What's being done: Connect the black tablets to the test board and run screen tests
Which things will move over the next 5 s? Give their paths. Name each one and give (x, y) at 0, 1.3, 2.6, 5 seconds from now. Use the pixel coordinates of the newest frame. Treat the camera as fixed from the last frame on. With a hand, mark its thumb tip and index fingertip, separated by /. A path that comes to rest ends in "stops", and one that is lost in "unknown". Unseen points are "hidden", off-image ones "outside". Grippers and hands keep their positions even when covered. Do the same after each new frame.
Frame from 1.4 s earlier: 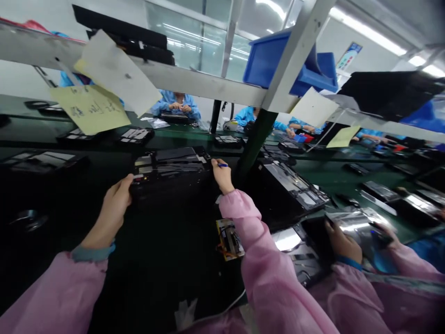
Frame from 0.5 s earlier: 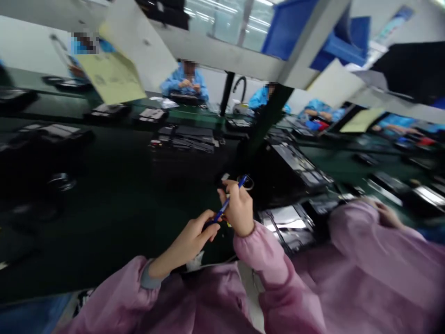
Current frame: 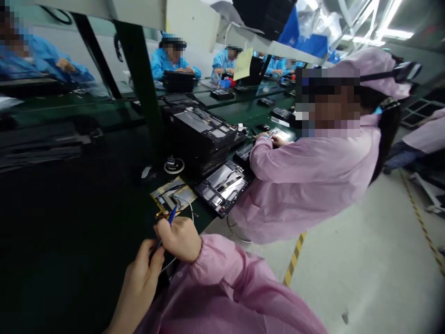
blue pen: (165, 227) (238, 212) (257, 203) (209, 195)
black tablet with silver open back: (222, 186) (228, 192) (193, 205) outside
left hand: (164, 247)/(162, 248) (216, 213)/(214, 211) (180, 218)/(175, 207) unknown
right hand: (156, 226)/(162, 234) (235, 206)/(246, 202) (232, 192)/(232, 201) (190, 185)/(197, 196)

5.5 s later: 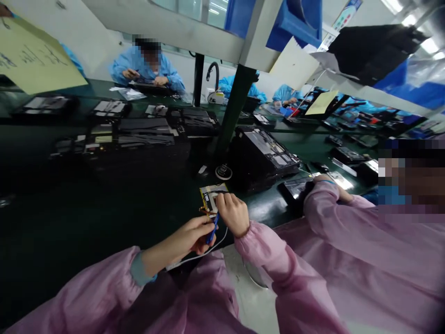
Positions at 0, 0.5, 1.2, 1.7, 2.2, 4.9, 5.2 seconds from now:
blue pen: (214, 227) (227, 227) (246, 238) (239, 245) (264, 196) hidden hidden
stack of black tablets: (200, 123) (200, 123) (200, 123) (200, 123) (200, 123) (158, 152) (155, 150)
left hand: (217, 221)/(215, 228) (219, 239)/(219, 240) (209, 229)/(212, 226) (219, 242)/(226, 242) (117, 210)/(95, 200) (130, 171)/(126, 160) (126, 169)/(122, 155)
right hand: (219, 197)/(221, 203) (239, 218)/(236, 210) (244, 226)/(222, 234) (228, 229)/(210, 229) (258, 200)/(260, 194) (186, 165)/(190, 156) (184, 167)/(189, 156)

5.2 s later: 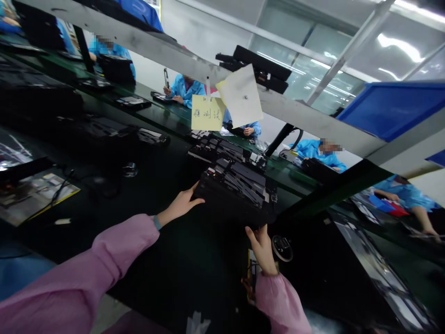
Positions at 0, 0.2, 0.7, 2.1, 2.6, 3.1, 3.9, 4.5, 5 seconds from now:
black tablet with film-covered screen: (238, 183) (239, 181) (240, 180) (189, 254) (186, 247) (191, 256) (205, 265) (189, 277) (190, 272)
left hand: (204, 199)/(205, 184) (196, 183)/(202, 175) (202, 170)/(212, 173) (156, 256)/(160, 237) (203, 293)/(207, 254) (155, 262)/(156, 238) (148, 273)/(167, 266) (162, 243)/(162, 237) (159, 247)/(164, 227)
right hand: (249, 226)/(255, 214) (274, 221)/(264, 212) (271, 212)/(259, 200) (215, 285)/(228, 262) (205, 265)/(213, 245) (234, 264)/(227, 260) (261, 275)/(249, 272) (262, 285)/(246, 284) (245, 272)/(239, 261)

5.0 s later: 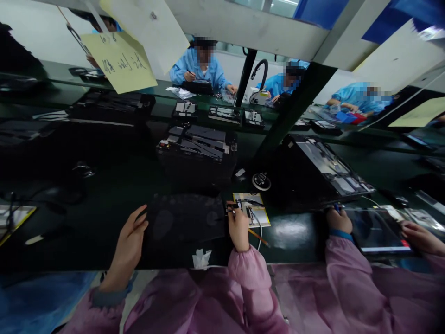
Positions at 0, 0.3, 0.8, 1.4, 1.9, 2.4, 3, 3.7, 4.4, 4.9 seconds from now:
black tablet with film-covered screen: (186, 227) (189, 225) (176, 230) (178, 212) stops
left hand: (148, 220)/(146, 204) (153, 213)/(152, 199) (153, 230)/(150, 214) (233, 208)/(235, 207) (233, 207)/(236, 205) (232, 204)/(235, 203) (231, 204)/(235, 201) (229, 201)/(234, 198) (229, 212)/(235, 212) (228, 213)/(237, 213)
right hand: (231, 209)/(226, 204) (230, 209)/(224, 203) (225, 213)/(222, 208) (264, 190)/(265, 180) (264, 186)/(267, 172) (263, 184)/(268, 170) (261, 181)/(259, 171) (235, 208)/(232, 206) (288, 244)/(271, 228) (245, 213)/(239, 209)

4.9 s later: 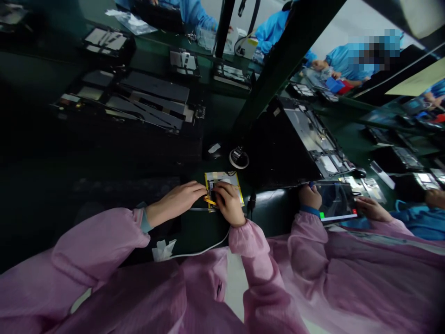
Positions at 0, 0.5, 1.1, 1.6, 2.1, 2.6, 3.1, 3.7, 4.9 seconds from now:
left hand: (198, 196)/(209, 194) (198, 197)/(209, 194) (203, 196)/(208, 194) (212, 220)/(212, 215) (210, 208)/(218, 204) (210, 214)/(213, 206) (212, 222)/(218, 220) (211, 224)/(217, 208) (207, 213)/(205, 218)

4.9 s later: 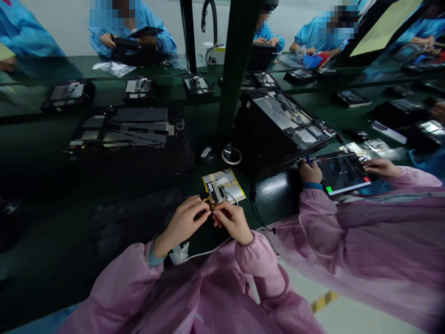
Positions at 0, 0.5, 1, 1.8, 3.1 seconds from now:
black tablet with film-covered screen: (136, 221) (136, 221) (136, 221) (136, 221) (146, 218)
yellow-edged test board with cables: (223, 187) (222, 187) (223, 188) (221, 189) (211, 190)
left hand: (209, 210)/(207, 214) (208, 210)/(207, 215) (207, 209)/(207, 212) (207, 212)/(211, 205) (82, 228)/(96, 218)
right hand: (213, 211)/(213, 214) (213, 212)/(211, 213) (211, 209)/(209, 211) (223, 182)/(218, 178) (200, 233)/(192, 222)

